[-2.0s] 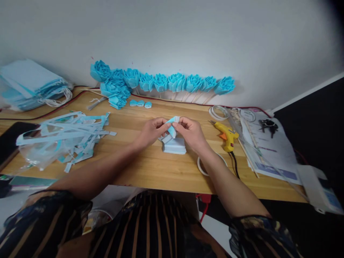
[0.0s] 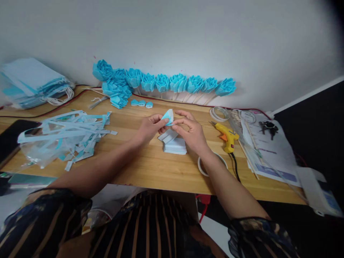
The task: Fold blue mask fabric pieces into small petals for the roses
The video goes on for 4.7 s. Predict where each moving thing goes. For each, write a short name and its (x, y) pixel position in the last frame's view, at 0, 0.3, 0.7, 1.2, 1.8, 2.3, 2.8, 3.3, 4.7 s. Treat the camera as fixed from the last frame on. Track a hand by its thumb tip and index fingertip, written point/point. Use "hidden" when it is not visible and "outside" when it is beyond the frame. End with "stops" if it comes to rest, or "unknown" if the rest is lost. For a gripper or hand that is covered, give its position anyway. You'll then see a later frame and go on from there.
small blue mask fabric piece: (168, 118) (170, 118) (171, 119) (170, 121) (172, 130) (170, 127) (169, 126) stops
left hand: (171, 119)/(166, 125) (172, 122)/(167, 127) (174, 123)/(168, 128) (173, 126)/(168, 130) (175, 132)/(169, 137) (175, 127)/(169, 132) (175, 126)/(170, 131) stops
right hand: (172, 126)/(171, 126) (173, 125)/(175, 126) (173, 125)/(173, 116) (173, 126)/(170, 123) (174, 125)/(173, 125) (178, 125)/(168, 123) (179, 125)/(167, 123) (180, 125)/(167, 123) (174, 125)/(177, 127)

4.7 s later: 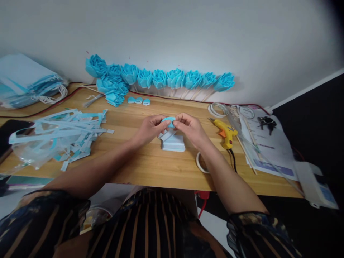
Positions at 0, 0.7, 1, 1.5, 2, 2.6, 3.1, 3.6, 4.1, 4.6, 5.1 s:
left hand: (174, 121)/(168, 128) (170, 116)/(170, 121) (171, 118)/(167, 120) (169, 117)/(166, 123) (168, 117)/(166, 121) (171, 120)/(167, 124) (172, 122)/(166, 124) (174, 123)/(168, 125) (173, 126)/(167, 127) (170, 125)/(166, 127) (169, 124)/(166, 127)
right hand: (172, 122)/(175, 124) (172, 123)/(175, 125) (173, 122)/(176, 124) (173, 122)/(175, 123) (173, 122)/(175, 123) (172, 122)/(175, 123) (173, 119)/(173, 125) (172, 123)/(173, 125) (197, 106)/(196, 110) (203, 141)/(203, 139) (202, 138)/(199, 139)

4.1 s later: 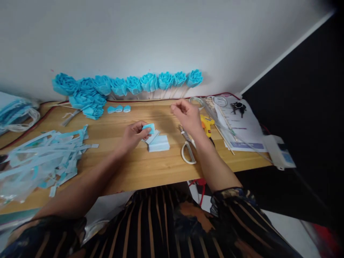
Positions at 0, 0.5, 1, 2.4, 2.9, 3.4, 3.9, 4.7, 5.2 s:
right hand: (171, 107)/(171, 111) (186, 136)/(185, 134) (185, 134)/(183, 135) (187, 132)/(186, 134) (183, 131)/(178, 130) (159, 132)/(153, 132) (159, 132)/(153, 132) (158, 132)/(151, 124) (157, 131)/(150, 121)

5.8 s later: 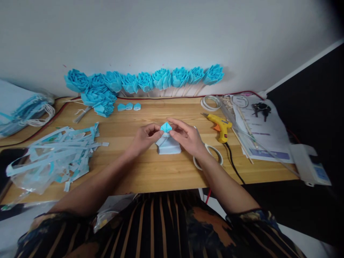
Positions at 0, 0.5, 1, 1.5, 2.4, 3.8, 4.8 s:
right hand: (170, 132)/(165, 120) (172, 129)/(167, 120) (170, 133)/(164, 122) (170, 132)/(165, 122) (170, 133)/(164, 123) (170, 134)/(166, 124) (169, 132)/(166, 131)

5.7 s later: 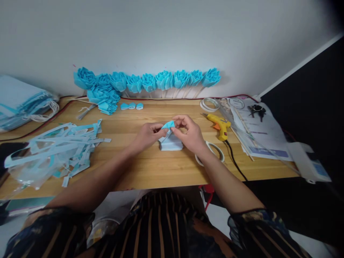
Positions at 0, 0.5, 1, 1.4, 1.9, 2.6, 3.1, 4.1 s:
left hand: (169, 130)/(164, 137) (169, 127)/(163, 131) (171, 129)/(165, 130) (169, 128)/(165, 130) (167, 129)/(162, 133) (170, 130)/(163, 135) stops
right hand: (172, 128)/(172, 121) (173, 126)/(172, 112) (171, 130)/(170, 113) (174, 126)/(172, 123) (209, 123)/(206, 116) (203, 137)/(200, 138) (206, 132)/(204, 134) (176, 126)/(174, 131)

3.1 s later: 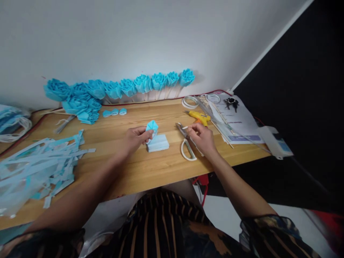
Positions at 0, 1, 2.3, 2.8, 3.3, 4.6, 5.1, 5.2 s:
right hand: (188, 128)/(187, 130) (159, 127)/(158, 131) (157, 130)/(151, 130) (155, 130)/(151, 118) (155, 128)/(150, 118) (155, 127)/(150, 119) stops

